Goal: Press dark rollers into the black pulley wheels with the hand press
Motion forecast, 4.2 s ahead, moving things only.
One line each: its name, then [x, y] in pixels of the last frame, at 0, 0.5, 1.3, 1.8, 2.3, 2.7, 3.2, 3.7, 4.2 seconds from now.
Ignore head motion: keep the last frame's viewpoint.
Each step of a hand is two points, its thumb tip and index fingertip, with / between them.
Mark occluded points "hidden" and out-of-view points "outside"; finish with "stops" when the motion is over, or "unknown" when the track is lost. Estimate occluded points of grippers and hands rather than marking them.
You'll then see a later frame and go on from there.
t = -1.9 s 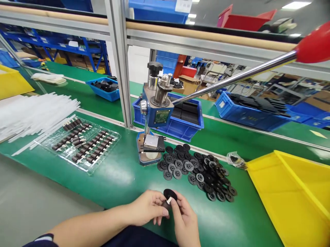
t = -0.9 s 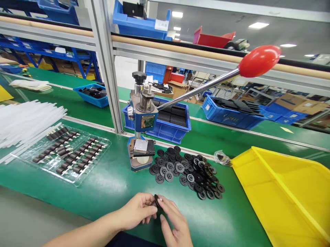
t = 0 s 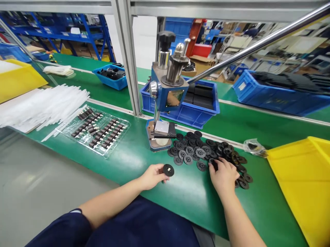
dark roller with white tip: [164, 170] [163, 171] [163, 179] [162, 179] [162, 179] [162, 178] [162, 178] [159, 171] [160, 158]
flat black pulley wheel: [169, 170] [167, 171] [169, 178] [168, 179] [168, 179] [168, 178] [168, 177] [167, 173] [166, 159]
black pulley wheel with hub: [213, 164] [183, 178] [172, 179] [171, 179] [171, 180] [171, 179] [171, 178] [168, 174] [172, 157]
left hand: [171, 176]/[170, 174] [172, 180]/[169, 176] [171, 181]/[175, 179] [171, 181]/[176, 178] [171, 180]/[176, 179] [170, 180]/[176, 179] [169, 180]/[175, 178] [170, 174]/[175, 173] [168, 165]/[165, 154]
right hand: [212, 163]/[214, 161] [180, 182]/[184, 174] [171, 184]/[175, 173] [169, 184]/[173, 174] [168, 183]/[173, 174] [168, 183]/[173, 174] [167, 181]/[172, 173] [182, 184]/[185, 173] [182, 187]/[185, 182]

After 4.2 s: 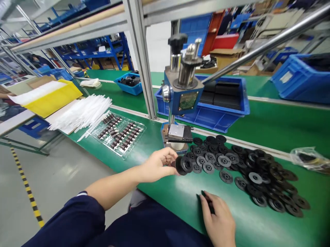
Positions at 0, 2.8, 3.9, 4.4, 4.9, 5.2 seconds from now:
hand press lever with red knob: [278, 41] hidden [247, 138] [235, 140] [233, 140] [230, 139]
dark roller with white tip: [174, 163] [175, 124] stops
flat black pulley wheel: [180, 165] [180, 124] stops
black pulley wheel with hub: [187, 164] [180, 121] stops
left hand: [182, 172]/[179, 160] [184, 127]/[183, 124] stops

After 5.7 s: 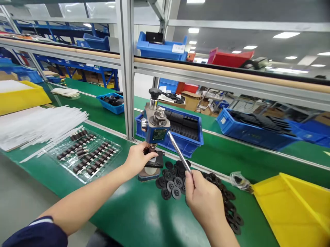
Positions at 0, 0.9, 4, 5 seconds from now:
hand press lever with red knob: [186, 165] [224, 109] stops
dark roller with white tip: [147, 150] [146, 191] hidden hidden
flat black pulley wheel: [152, 150] [147, 190] hidden hidden
black pulley wheel with hub: [153, 147] [148, 191] hidden hidden
left hand: [157, 152]/[154, 149] [147, 184]/[153, 182] unknown

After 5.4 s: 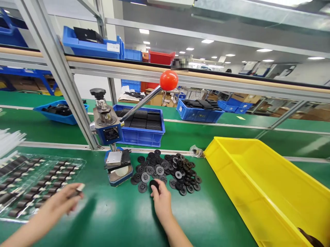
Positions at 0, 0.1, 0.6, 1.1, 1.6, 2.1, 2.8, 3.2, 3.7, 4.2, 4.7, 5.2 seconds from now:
dark roller with white tip: [75, 192] [105, 206] [135, 206] [133, 204] [132, 205] [131, 204] [128, 199] [125, 201] [126, 204] [123, 209] [124, 213] [123, 213]
flat black pulley wheel: [154, 186] [145, 195] [143, 199] [139, 199] [138, 202] [135, 201] [131, 197] [130, 198] [130, 201] [130, 204] [130, 210] [129, 210]
black pulley wheel with hub: hidden hidden hidden hidden hidden hidden [170, 191] [154, 202] [153, 202] [143, 205] [131, 210] [131, 210]
left hand: [89, 200]/[92, 190] [107, 211]/[109, 202] [138, 213]/[139, 206] [135, 206]/[138, 207] [135, 209]/[137, 206] [135, 208]/[136, 205] [134, 203]/[131, 199] [132, 204]/[132, 201] [133, 209]/[133, 207] [132, 209]/[133, 209] [130, 213]/[138, 206] [130, 213]/[137, 206]
right hand: [152, 186]/[152, 182] [145, 194]/[145, 190] [142, 200]/[139, 197] [139, 208]/[137, 194] [134, 218]/[136, 196] [134, 227]/[137, 198] [168, 190]/[169, 186] [151, 203]/[156, 193] [148, 205]/[156, 196] [141, 210]/[145, 198] [129, 218]/[132, 204] [129, 216]/[131, 204]

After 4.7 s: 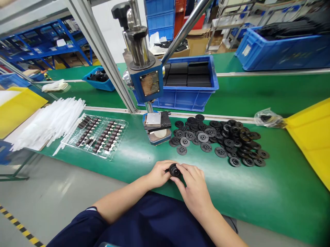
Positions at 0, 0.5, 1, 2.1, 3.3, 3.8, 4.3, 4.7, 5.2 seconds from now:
hand press lever with red knob: [196, 14] [196, 14] [196, 14] [196, 14] [196, 14] [216, 53] [233, 85] [224, 99] [221, 103]
dark roller with white tip: [168, 170] [167, 170] [167, 170] [167, 162] [147, 110] stops
flat black pulley wheel: [174, 169] [173, 169] [173, 169] [172, 160] [151, 109] stops
black pulley wheel with hub: [176, 171] [176, 171] [175, 169] [174, 156] [151, 104] stops
left hand: [173, 172]/[181, 168] [173, 171]/[181, 168] [172, 170]/[180, 168] [175, 167]/[168, 160] [155, 113]/[157, 107] [156, 112]/[157, 107] stops
right hand: [174, 176]/[176, 166] [175, 175]/[175, 166] [175, 173]/[174, 163] [195, 163]/[192, 158] unknown

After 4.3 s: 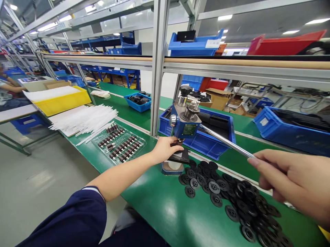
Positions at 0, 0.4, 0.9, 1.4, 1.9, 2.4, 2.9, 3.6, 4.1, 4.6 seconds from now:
hand press lever with red knob: [250, 156] [242, 162] [239, 164] [238, 165] [232, 167] [229, 168] [221, 168] hidden hidden [260, 105]
dark roller with white tip: [175, 144] [174, 144] [175, 144] [174, 145] [174, 145] [174, 145] [175, 146] [177, 144] [176, 145] [174, 189]
flat black pulley wheel: [179, 144] [178, 144] [178, 144] [178, 145] [178, 145] [179, 145] [178, 146] [180, 144] [179, 145] [177, 189]
black pulley wheel with hub: [180, 141] [180, 141] [180, 141] [180, 142] [179, 142] [180, 142] [179, 143] [181, 141] [180, 142] [178, 190]
left hand: [183, 148]/[183, 144] [183, 148]/[183, 144] [183, 149]/[182, 144] [184, 149]/[180, 145] [184, 149]/[180, 145] [184, 149]/[180, 146] [184, 150]/[180, 146] [189, 149]/[177, 146] [187, 148]/[176, 145] [174, 181]/[176, 189]
right hand: [247, 161]/[262, 169] [239, 169]/[243, 170] [236, 168]/[237, 173] [236, 168]/[240, 174] [232, 173]/[229, 175] [229, 173]/[226, 171] [222, 174]/[220, 171] unknown

